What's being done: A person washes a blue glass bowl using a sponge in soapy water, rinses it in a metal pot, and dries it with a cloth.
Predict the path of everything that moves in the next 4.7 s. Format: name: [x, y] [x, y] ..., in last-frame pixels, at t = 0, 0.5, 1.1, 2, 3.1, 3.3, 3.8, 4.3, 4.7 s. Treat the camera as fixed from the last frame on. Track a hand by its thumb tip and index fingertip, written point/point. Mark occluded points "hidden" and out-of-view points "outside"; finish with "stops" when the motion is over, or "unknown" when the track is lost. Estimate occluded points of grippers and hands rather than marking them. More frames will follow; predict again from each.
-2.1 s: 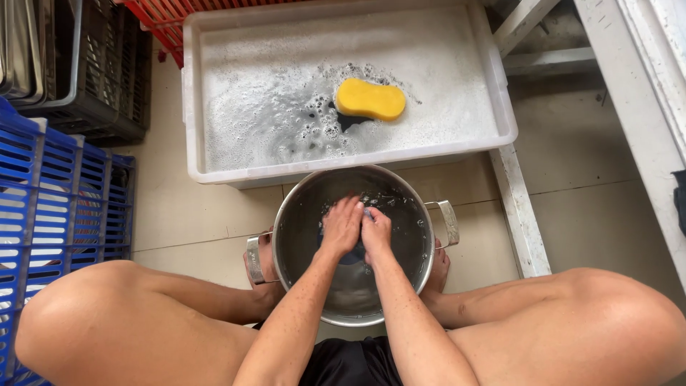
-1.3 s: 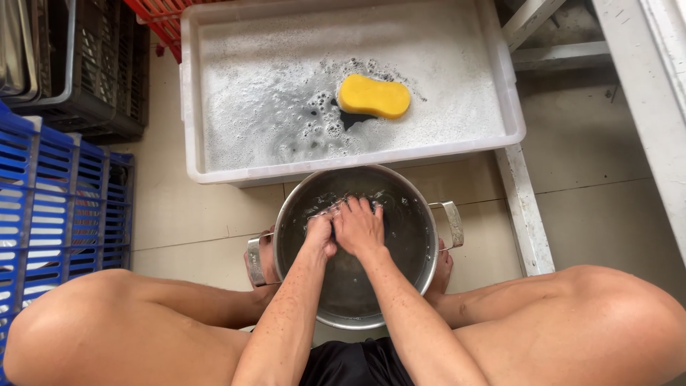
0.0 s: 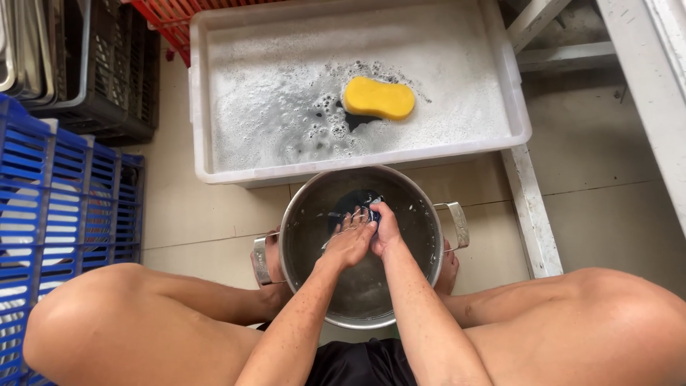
blue glass bowl: [358, 212] [359, 213] [354, 226] [362, 217] [359, 227] [364, 227] [349, 214] [357, 209] [355, 231]
left hand: [373, 223]/[365, 213] [371, 227]/[365, 222] [342, 207]/[333, 212] [350, 228]/[347, 204] [337, 210]/[349, 215] [336, 207]/[353, 215] [331, 204]/[331, 209] [376, 213]/[359, 198] [348, 204]/[338, 203]
right hand: [370, 203]/[366, 206] [379, 209]/[374, 211] [364, 226]/[365, 213] [377, 207]/[395, 195] [362, 220]/[371, 200] [345, 216]/[351, 192] [345, 234]/[343, 224] [373, 203]/[364, 213] [369, 200]/[369, 214]

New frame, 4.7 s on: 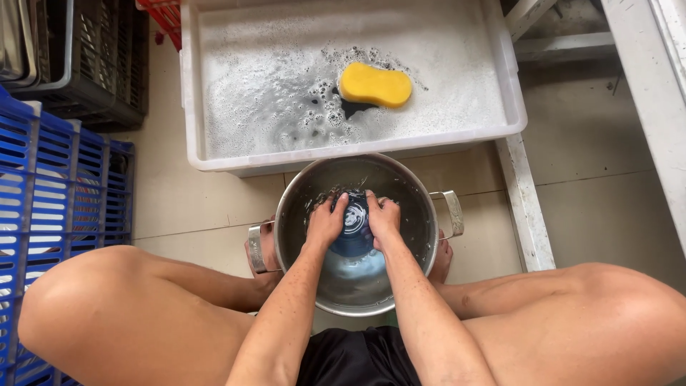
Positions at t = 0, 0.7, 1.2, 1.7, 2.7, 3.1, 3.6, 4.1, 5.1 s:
blue glass bowl: [354, 223] [348, 206] [361, 187] [357, 203] [361, 202] [356, 197] [349, 215] [350, 210] [395, 170]
left hand: [347, 196]/[337, 196] [324, 196]/[323, 208] [333, 180]/[337, 182] [332, 205]/[335, 201] [345, 213]/[348, 192] [344, 204]/[349, 186] [341, 216]/[342, 217] [336, 212]/[335, 195] [351, 188]/[386, 147]
right hand: [368, 193]/[368, 207] [342, 228]/[355, 195] [377, 187]/[376, 177] [372, 209]/[373, 204] [376, 202]/[372, 190] [374, 200]/[366, 182] [361, 217]/[363, 227] [368, 212]/[366, 212] [405, 175]/[403, 163]

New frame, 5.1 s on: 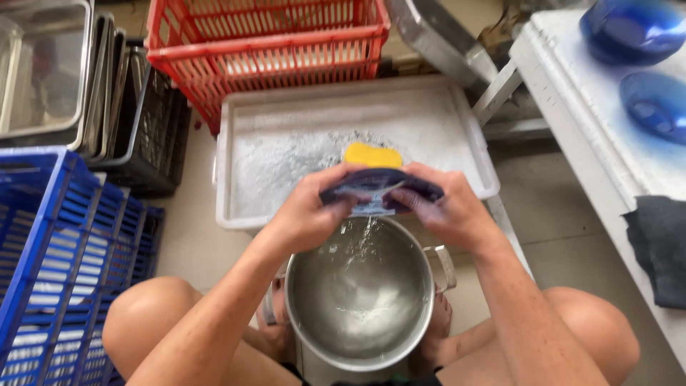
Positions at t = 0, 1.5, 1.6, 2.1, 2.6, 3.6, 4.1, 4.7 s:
blue glass bowl: [381, 191] [379, 183] [378, 182] [379, 176] [369, 180] [453, 169] [617, 198] [672, 235]
left hand: [352, 205]/[373, 176] [345, 182]/[356, 175] [345, 181]/[356, 174] [346, 173]/[357, 169] [359, 180]/[360, 168] [420, 207]/[433, 131] [581, 217]/[603, 152] [641, 241]/[657, 210]
right hand: [387, 194]/[385, 186] [397, 175]/[399, 169] [398, 174]/[400, 168] [388, 172]/[390, 164] [380, 182]/[383, 159] [502, 167]/[509, 124] [682, 207]/outside outside

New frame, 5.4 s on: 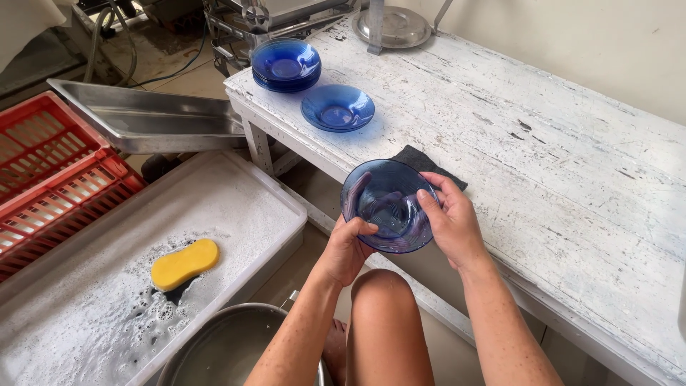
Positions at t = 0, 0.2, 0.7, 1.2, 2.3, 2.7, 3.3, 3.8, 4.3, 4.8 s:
blue glass bowl: [390, 206] [388, 208] [385, 209] [380, 210] [382, 219] [391, 220] [359, 214] [382, 220] [358, 214] [369, 214]
dark grey cloth: [431, 174] [431, 174] [430, 177] [399, 208] [389, 218] [418, 244] [405, 216] [387, 219] [375, 220] [383, 228]
left hand: [371, 226]/[373, 189] [370, 227]/[372, 187] [368, 227]/[369, 194] [328, 200]/[374, 195] [330, 204]/[375, 200] [326, 210]/[358, 202] [316, 204]/[348, 188] [293, 220]/[369, 216] [264, 218]/[340, 214] [271, 217]/[352, 215]
right hand: [419, 193]/[419, 176] [454, 179]/[459, 173] [448, 186]/[459, 188] [358, 270]/[367, 224] [335, 290]/[351, 208] [430, 231]/[411, 208] [375, 274]/[365, 228] [350, 247]/[347, 201] [351, 261]/[354, 206] [344, 277]/[345, 228]

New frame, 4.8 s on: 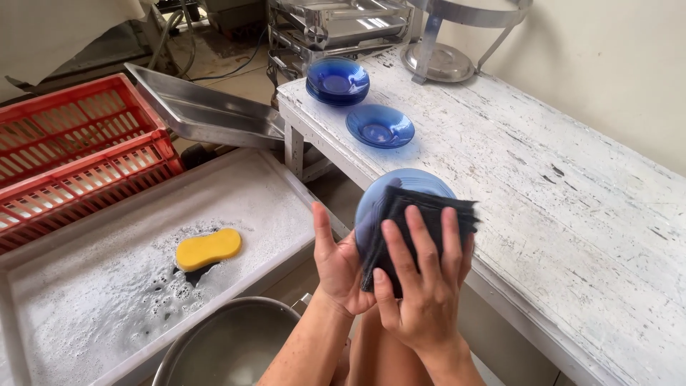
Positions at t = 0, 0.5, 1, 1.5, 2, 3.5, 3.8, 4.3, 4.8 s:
blue glass bowl: [405, 219] [413, 226] [396, 230] [400, 235] [396, 232] [415, 237] [433, 224] [417, 223] [374, 222]
dark grey cloth: [416, 234] [420, 245] [420, 228] [421, 219] [420, 219] [421, 232] [446, 239] [425, 263] [452, 257]
left hand: [313, 208]/[390, 217] [318, 216]/[382, 222] [300, 213]/[383, 213] [305, 216]/[393, 211] [306, 217]/[388, 214] [325, 229]/[401, 233] [375, 250]/[438, 218] [384, 230]/[354, 186] [334, 216]/[363, 198]
right hand: [376, 271]/[386, 225] [365, 272]/[371, 227] [399, 245]/[412, 197] [407, 236]/[413, 190] [394, 237]/[435, 183] [371, 245]/[371, 199] [404, 271]/[452, 212] [455, 245]/[433, 222] [496, 255]/[471, 222]

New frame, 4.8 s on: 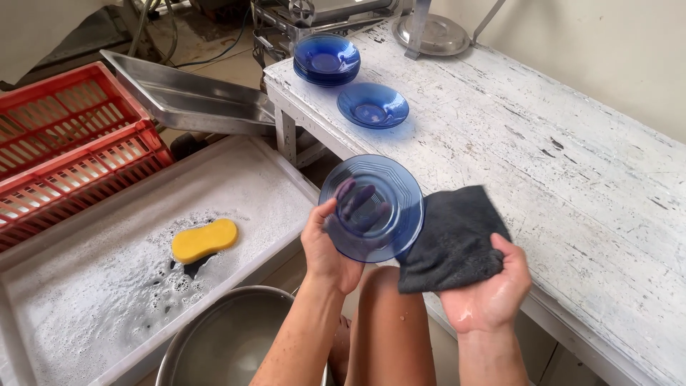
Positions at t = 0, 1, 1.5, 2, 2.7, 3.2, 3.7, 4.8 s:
blue glass bowl: [371, 208] [395, 214] [401, 215] [391, 219] [383, 205] [345, 208] [350, 211] [372, 101]
dark grey cloth: [452, 240] [418, 224] [389, 237] [409, 216] [385, 240] [425, 189] [431, 185] [425, 194]
left hand: [329, 204]/[358, 183] [347, 206]/[383, 203] [341, 211]/[369, 202] [341, 210]/[372, 209] [337, 195]/[364, 198] [301, 197]/[326, 180] [307, 198]/[335, 180] [345, 102]/[340, 97]
right hand: [498, 237]/[471, 204] [359, 263]/[386, 201] [334, 293]/[359, 209] [347, 253]/[379, 186] [353, 285]/[360, 221] [457, 166]/[446, 141] [459, 174]/[492, 152] [405, 106]/[411, 97]

